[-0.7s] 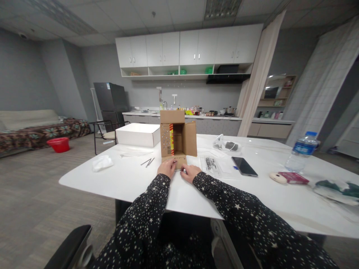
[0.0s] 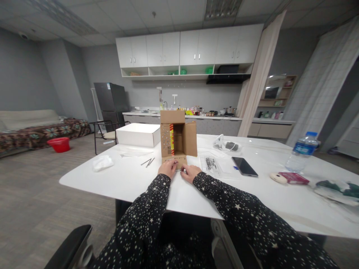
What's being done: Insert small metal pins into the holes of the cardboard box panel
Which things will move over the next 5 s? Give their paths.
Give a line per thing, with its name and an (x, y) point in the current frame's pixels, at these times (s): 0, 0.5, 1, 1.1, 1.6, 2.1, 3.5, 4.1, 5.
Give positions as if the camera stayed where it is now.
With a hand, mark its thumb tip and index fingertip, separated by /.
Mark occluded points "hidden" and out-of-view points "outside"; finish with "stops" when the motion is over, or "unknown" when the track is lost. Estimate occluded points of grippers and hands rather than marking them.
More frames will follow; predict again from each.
left hand: (176, 164)/(178, 163) (177, 163)/(178, 162) (178, 163)/(179, 163) (177, 163)/(178, 162) (173, 161)/(175, 160) (174, 162)/(176, 160) (176, 160)/(178, 159) (175, 159)/(177, 158) (174, 158)/(177, 153)

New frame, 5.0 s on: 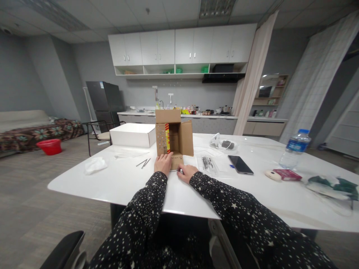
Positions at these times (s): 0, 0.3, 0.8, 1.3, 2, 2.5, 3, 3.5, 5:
left hand: (170, 159)/(173, 153) (171, 159)/(173, 154) (171, 158)/(171, 158) (171, 161)/(172, 160) (175, 166)/(175, 166) (175, 170)/(176, 170) (176, 171)/(177, 171) (175, 172)/(178, 170) (175, 170)/(174, 169)

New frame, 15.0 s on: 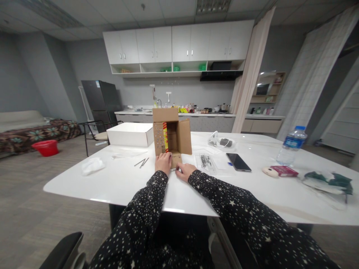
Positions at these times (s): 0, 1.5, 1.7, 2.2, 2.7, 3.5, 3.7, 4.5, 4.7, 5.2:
left hand: (171, 157)/(172, 155) (171, 159)/(173, 153) (171, 160)/(174, 156) (171, 162)/(174, 158) (171, 163)/(174, 159) (172, 165)/(174, 163) (172, 165)/(174, 164) (173, 167)/(175, 166) stops

